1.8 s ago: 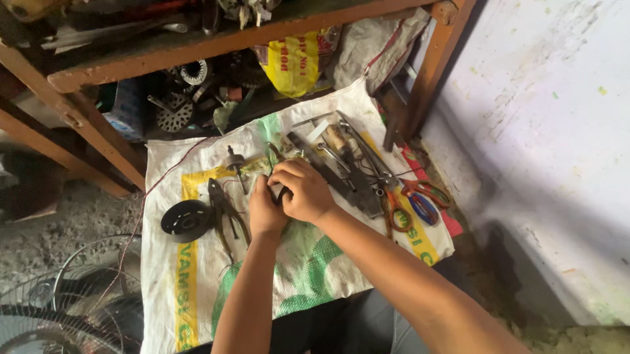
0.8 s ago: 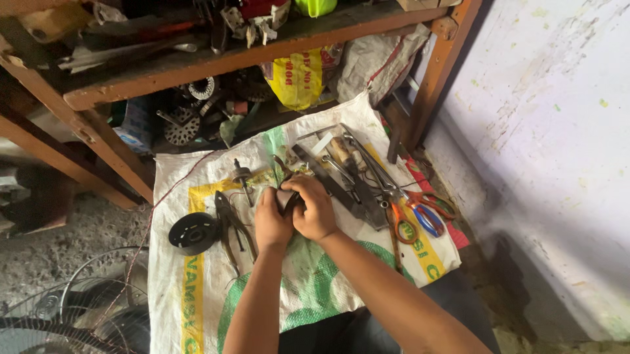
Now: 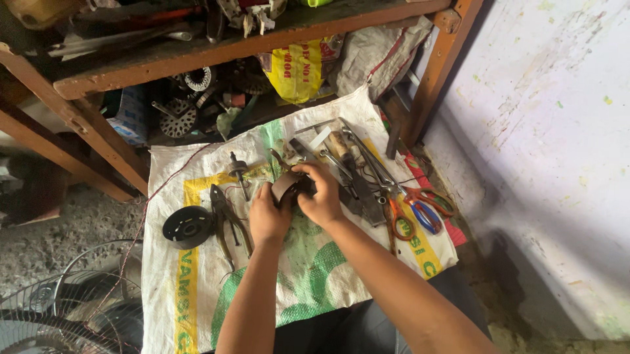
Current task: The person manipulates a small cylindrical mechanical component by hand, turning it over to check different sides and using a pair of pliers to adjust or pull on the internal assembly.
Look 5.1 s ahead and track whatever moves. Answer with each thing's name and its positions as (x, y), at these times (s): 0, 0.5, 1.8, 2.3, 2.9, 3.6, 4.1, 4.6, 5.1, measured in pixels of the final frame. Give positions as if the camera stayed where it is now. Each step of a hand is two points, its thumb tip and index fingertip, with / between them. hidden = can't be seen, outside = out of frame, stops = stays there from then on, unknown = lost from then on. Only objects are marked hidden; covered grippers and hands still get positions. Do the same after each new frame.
right hand: (304, 191)/(296, 168) (297, 193)/(288, 178) (301, 191)/(295, 169) (302, 192)/(292, 173) (296, 196)/(282, 179) (297, 196)/(280, 183) (303, 191)/(295, 166) (297, 195)/(283, 175) (295, 195)/(280, 183)

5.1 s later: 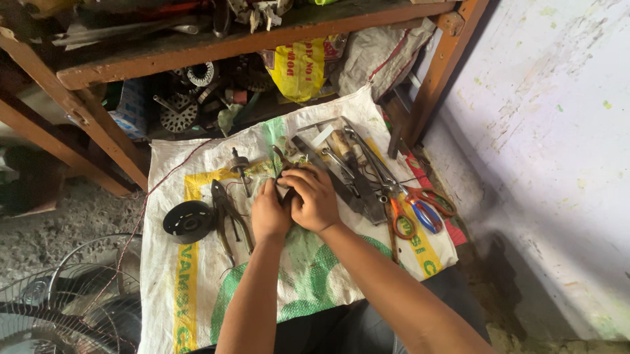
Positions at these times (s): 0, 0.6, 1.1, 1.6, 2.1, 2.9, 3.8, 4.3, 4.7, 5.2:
dark cylindrical metal motor housing: (285, 192) (287, 192) (294, 185) (287, 192) (288, 191) (296, 184) (296, 184) (286, 191) (293, 187) (294, 185)
right hand: (299, 193)/(284, 181) (299, 195)/(282, 182) (307, 187)/(297, 161) (300, 194)/(281, 173) (300, 195)/(283, 173) (312, 184)/(306, 159) (315, 183)/(310, 165) (296, 193)/(284, 176) (304, 190)/(298, 166) (304, 188)/(302, 165)

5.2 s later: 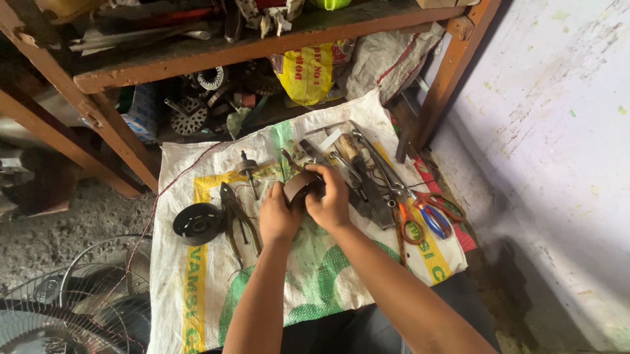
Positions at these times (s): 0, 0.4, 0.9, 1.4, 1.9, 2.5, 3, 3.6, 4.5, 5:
left hand: (300, 196)/(284, 193) (298, 198)/(284, 192) (297, 194)/(285, 190) (298, 196)/(284, 190) (307, 198)/(291, 194) (313, 202)/(295, 191) (303, 195)/(287, 181) (295, 194)/(282, 189) (305, 196)/(288, 192) (304, 198)/(286, 183)
right hand: (313, 191)/(311, 168) (320, 184)/(317, 165) (304, 197)/(288, 185) (312, 190)/(310, 167) (320, 184)/(314, 170) (326, 176)/(324, 168) (325, 178)/(323, 166) (311, 189)/(302, 174) (326, 180)/(324, 169) (325, 181)/(323, 171)

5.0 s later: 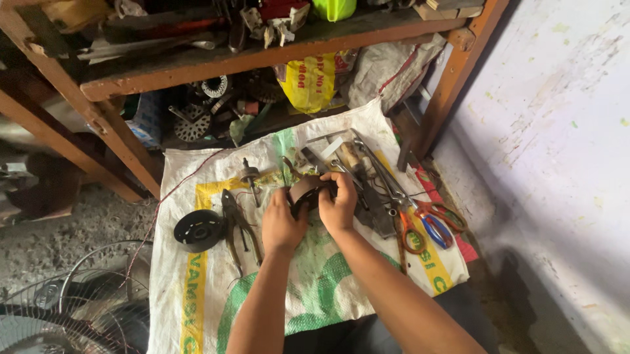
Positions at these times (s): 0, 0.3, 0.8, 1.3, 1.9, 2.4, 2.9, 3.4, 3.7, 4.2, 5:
left hand: (306, 204)/(288, 189) (303, 199)/(261, 172) (300, 207)/(290, 192) (299, 207)/(288, 193) (309, 207)/(294, 198) (303, 206)/(289, 196) stops

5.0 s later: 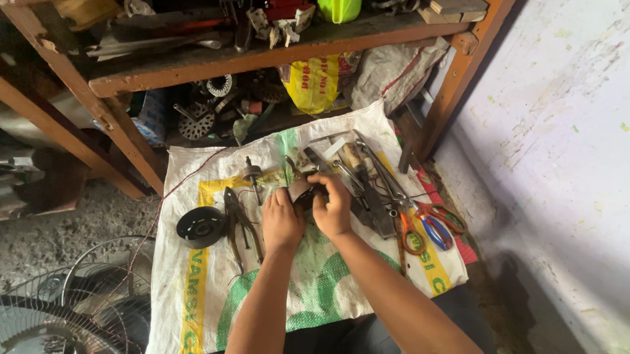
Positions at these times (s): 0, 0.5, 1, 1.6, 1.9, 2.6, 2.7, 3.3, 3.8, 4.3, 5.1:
right hand: (320, 193)/(313, 180) (321, 191)/(312, 177) (319, 189)/(313, 178) (309, 198)/(302, 185) (326, 184)/(322, 176) (321, 191)/(314, 177) (317, 194)/(311, 183) (325, 193)/(316, 182) (319, 188)/(316, 171) (315, 182)/(314, 177) (313, 186)/(309, 175)

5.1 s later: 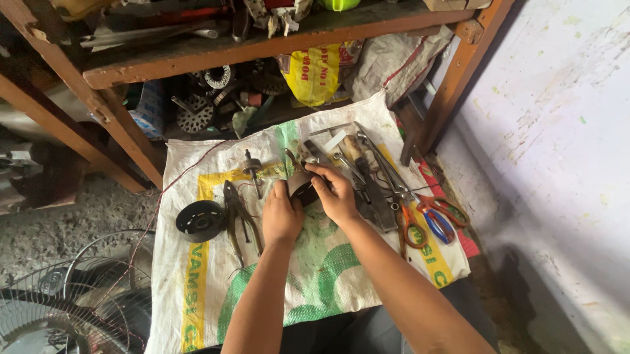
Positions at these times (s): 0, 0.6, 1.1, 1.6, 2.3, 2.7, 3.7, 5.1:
left hand: (295, 199)/(286, 189) (296, 199)/(286, 189) (296, 200)/(286, 190) (295, 199)/(285, 191) (297, 199)/(285, 190) (300, 198)/(286, 190) (316, 213)/(311, 183) (296, 170)/(293, 176)
right hand: (313, 180)/(309, 168) (313, 178)/(311, 166) (313, 178)/(309, 166) (314, 177)/(310, 166) (313, 179)/(309, 162) (314, 177)/(311, 163) (320, 179)/(317, 169) (310, 186)/(319, 185)

